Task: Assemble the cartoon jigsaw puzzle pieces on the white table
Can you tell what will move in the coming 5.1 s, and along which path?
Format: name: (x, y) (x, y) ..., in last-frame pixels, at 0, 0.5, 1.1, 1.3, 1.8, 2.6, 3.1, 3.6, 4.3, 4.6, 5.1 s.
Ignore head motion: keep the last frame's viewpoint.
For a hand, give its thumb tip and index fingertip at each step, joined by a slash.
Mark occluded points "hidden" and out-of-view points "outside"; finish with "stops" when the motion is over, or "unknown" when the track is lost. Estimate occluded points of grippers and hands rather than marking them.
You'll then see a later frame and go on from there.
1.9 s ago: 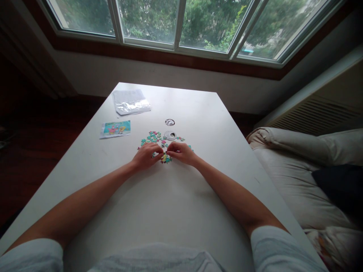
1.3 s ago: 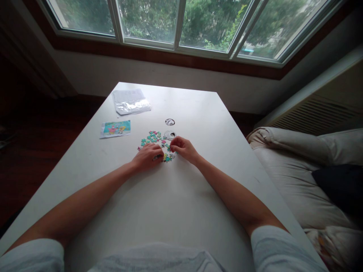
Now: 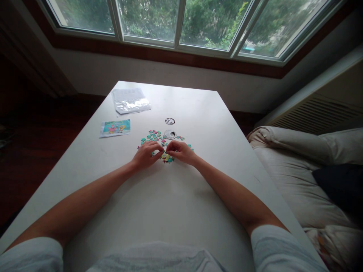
partly assembled yellow and teal puzzle section: (167, 159) (167, 159) (167, 159) (167, 159) (166, 159) (167, 160) (167, 160) (169, 156) (169, 156) (171, 153) (172, 158)
left hand: (163, 152)/(163, 153) (160, 155)/(160, 157) (162, 157)/(161, 157) (163, 159)/(161, 158) (163, 157)/(161, 157) (163, 160)/(165, 161) (161, 162)/(165, 165) (160, 162)/(163, 164) (159, 159)/(164, 159) (161, 162)/(166, 159) (163, 164)/(167, 165)
right hand: (167, 153)/(168, 152) (169, 153)/(168, 154) (168, 154)/(168, 155) (167, 156)/(167, 155) (166, 157)/(166, 156) (166, 157)/(166, 156) (167, 155)/(167, 156) (178, 140)/(177, 141) (187, 142)/(186, 145) (196, 138)/(194, 140) (192, 139)/(191, 141)

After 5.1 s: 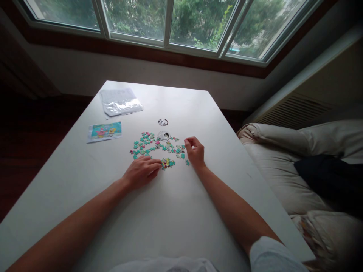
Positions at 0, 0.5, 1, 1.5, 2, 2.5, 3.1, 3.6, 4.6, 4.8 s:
partly assembled yellow and teal puzzle section: (167, 163) (162, 165) (162, 163) (163, 158) (161, 157) (161, 158) (160, 157) (162, 158) stops
small yellowish jigsaw piece: hidden hidden hidden hidden hidden (181, 150) (179, 150) (166, 161) hidden hidden
left hand: (158, 169)/(162, 169) (157, 166)/(158, 168) (155, 164)/(158, 166) (155, 161)/(160, 161) (154, 162)/(159, 160) (152, 164)/(160, 160) (152, 165)/(159, 157) (155, 167)/(163, 162) stops
right hand: (186, 140)/(185, 143) (175, 145)/(172, 146) (187, 153)/(183, 151) (184, 152)/(179, 149) (183, 151)/(180, 147) (184, 152)/(181, 150) (181, 152)/(179, 151) (168, 163)/(166, 164) stops

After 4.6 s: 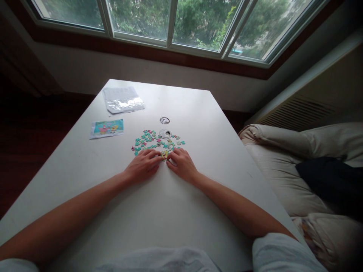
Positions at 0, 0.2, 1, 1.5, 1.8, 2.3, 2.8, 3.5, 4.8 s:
small dark patterned jigsaw piece: hidden hidden hidden (154, 152) (152, 154) (156, 157) (159, 160) hidden hidden
left hand: (157, 165)/(165, 160) (157, 165)/(165, 160) (156, 155)/(160, 153) (156, 155)/(157, 152) (152, 156)/(154, 154) (155, 159)/(156, 159) (160, 159)/(159, 160) (159, 164)/(161, 162) (160, 169)/(160, 170)

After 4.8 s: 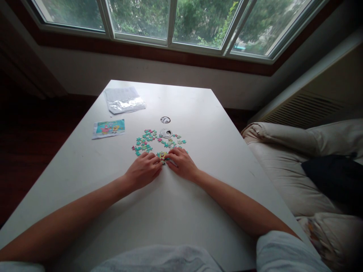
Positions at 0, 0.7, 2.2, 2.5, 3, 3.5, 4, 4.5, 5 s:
partly assembled yellow and teal puzzle section: (163, 157) (162, 156) (165, 159) (166, 163) (170, 166) (174, 167) (171, 164) (169, 163) (169, 161)
teal jigsaw piece: hidden hidden hidden hidden (182, 147) (181, 148) (179, 149) (163, 152) (159, 151)
left hand: (160, 168)/(161, 169) (159, 177)/(162, 170) (160, 173)/(163, 167) (161, 173)/(163, 169) (165, 178)/(169, 172) (167, 179)/(173, 172) (166, 176)/(171, 169) (164, 175)/(169, 168) (163, 173)/(169, 166)
right hand: (167, 162)/(164, 159) (167, 162)/(164, 159) (189, 158)/(192, 154) (187, 148)/(187, 147) (179, 150)/(179, 145) (177, 149)/(179, 145) (178, 149)/(179, 148) (168, 150)/(168, 151) (171, 150)/(169, 149)

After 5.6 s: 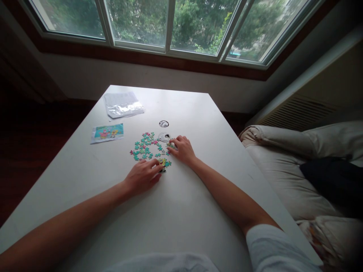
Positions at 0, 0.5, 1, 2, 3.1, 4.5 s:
partly assembled yellow and teal puzzle section: (164, 163) (164, 163) (164, 163) (162, 164) (159, 165) (157, 163)
teal jigsaw piece: hidden hidden hidden (164, 150) (156, 161) hidden
left hand: (159, 174)/(164, 168) (159, 175)/(164, 168) (159, 174)/(164, 168) (156, 165)/(157, 166) (154, 163)/(153, 163) (152, 165)/(153, 165)
right hand: (168, 148)/(169, 142) (170, 146)/(170, 144) (169, 148)/(168, 145) (163, 154)/(164, 150) (158, 162)/(160, 161) (163, 165)/(159, 166)

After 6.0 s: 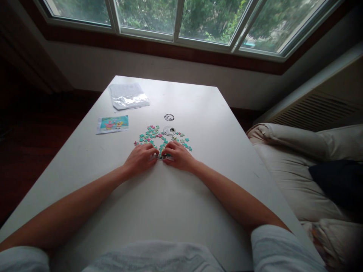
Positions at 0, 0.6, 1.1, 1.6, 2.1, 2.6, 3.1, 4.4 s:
left hand: (156, 158)/(159, 156) (156, 158)/(158, 155) (155, 158)/(157, 156) (156, 160)/(158, 156) (157, 159)/(158, 156) (155, 158)/(157, 156) (158, 160)/(160, 161) (162, 165)/(157, 168)
right hand: (164, 160)/(163, 156) (164, 160)/(163, 157) (164, 160)/(163, 157) (164, 160)/(163, 157) (164, 160)/(163, 158) (166, 155)/(163, 156) (183, 139)/(178, 139) (186, 138)/(180, 137)

